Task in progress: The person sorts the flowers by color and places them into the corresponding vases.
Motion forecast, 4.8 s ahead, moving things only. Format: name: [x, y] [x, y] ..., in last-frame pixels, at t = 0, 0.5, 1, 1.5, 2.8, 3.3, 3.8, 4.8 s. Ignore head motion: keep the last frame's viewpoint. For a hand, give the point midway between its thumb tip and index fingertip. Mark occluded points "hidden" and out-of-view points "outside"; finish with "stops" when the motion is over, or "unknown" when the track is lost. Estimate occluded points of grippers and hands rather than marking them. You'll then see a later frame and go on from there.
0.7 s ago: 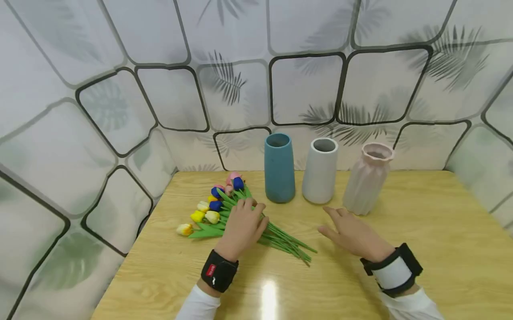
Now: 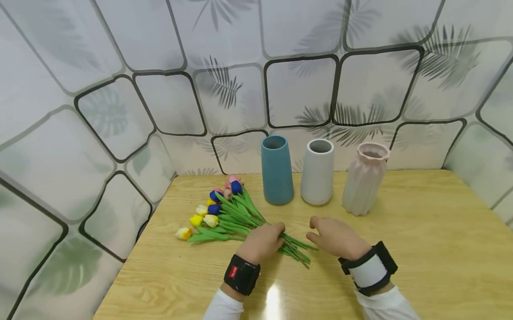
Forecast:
blue tulip: [239, 223] [239, 223] [241, 216] [242, 210] [244, 210] [242, 209] [241, 209] [309, 229]
left hand: [283, 238] [287, 240] [289, 231] [283, 208] [281, 212] [280, 210] [283, 207] [338, 213]
right hand: [309, 233] [321, 229] [320, 230] [324, 226] [332, 222] [332, 221] [350, 219] [367, 191]

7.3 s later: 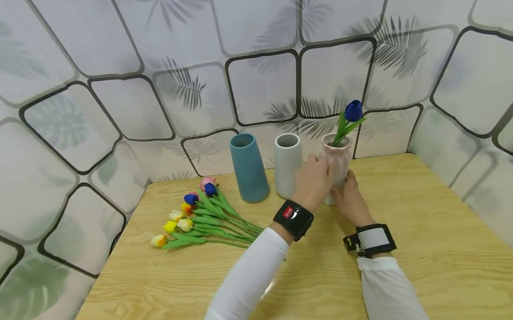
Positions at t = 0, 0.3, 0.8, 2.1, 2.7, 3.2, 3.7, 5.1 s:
blue tulip: [227, 209] [227, 209] [227, 209] [226, 207] [225, 206] [225, 197] [227, 198] [248, 199]
left hand: [328, 169] [320, 184] [308, 191] [256, 227] [258, 219] [252, 195] [249, 202] [286, 204]
right hand: [340, 177] [339, 176] [339, 176] [332, 212] [332, 209] [334, 208] [338, 211] [347, 181]

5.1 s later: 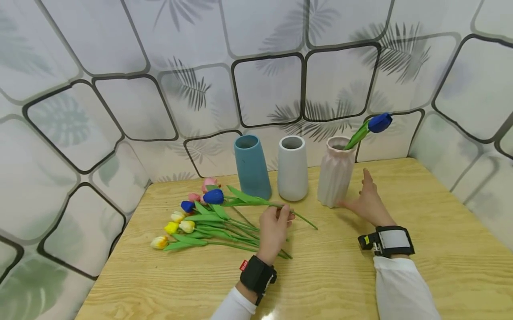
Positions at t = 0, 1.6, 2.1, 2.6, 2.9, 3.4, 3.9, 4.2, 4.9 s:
blue tulip: [252, 201] hidden [334, 168] [331, 134] [338, 136] [331, 138] stops
right hand: [350, 184] [337, 182] [339, 183] [336, 182] [336, 182] [336, 181] [336, 182] [336, 182] [341, 194]

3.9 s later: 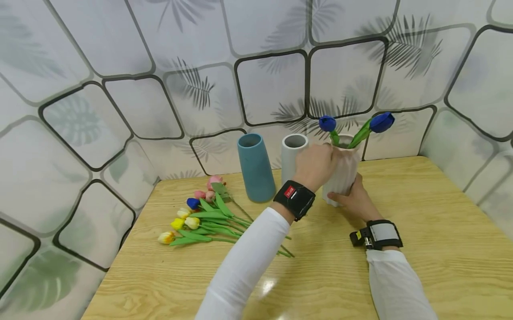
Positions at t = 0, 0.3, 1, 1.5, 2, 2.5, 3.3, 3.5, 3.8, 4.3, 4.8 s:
left hand: [331, 156] [327, 160] [312, 173] [282, 206] [244, 226] [247, 235] [252, 228] [251, 227] [254, 215] [251, 207] [249, 209]
right hand: [341, 181] [341, 181] [346, 194] [347, 199] [348, 200] [348, 202] [347, 204] stops

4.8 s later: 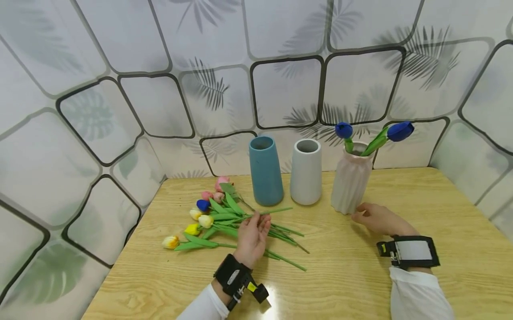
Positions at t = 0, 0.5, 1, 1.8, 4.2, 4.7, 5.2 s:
yellow tulip: [224, 224] [229, 222] [228, 215] [233, 205] [242, 182] [250, 143] [254, 130]
left hand: [258, 212] [263, 210] [270, 213] [273, 216] [256, 162] [257, 146] [260, 147]
right hand: [354, 213] [354, 216] [353, 215] [344, 216] [276, 184] stops

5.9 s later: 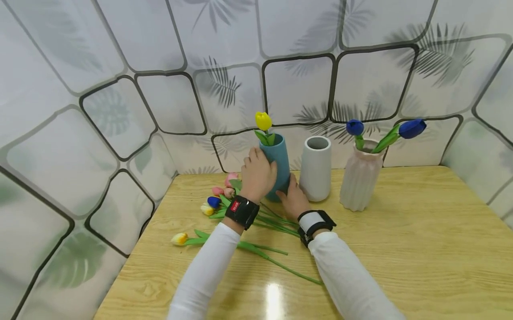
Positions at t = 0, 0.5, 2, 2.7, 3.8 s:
pink tulip: [230, 195] [230, 195] [244, 200] [247, 203] [243, 210]
left hand: [265, 154] [261, 187] [262, 203] [264, 204] [271, 206]
right hand: [284, 181] [287, 187] [305, 195] [313, 192] [325, 178]

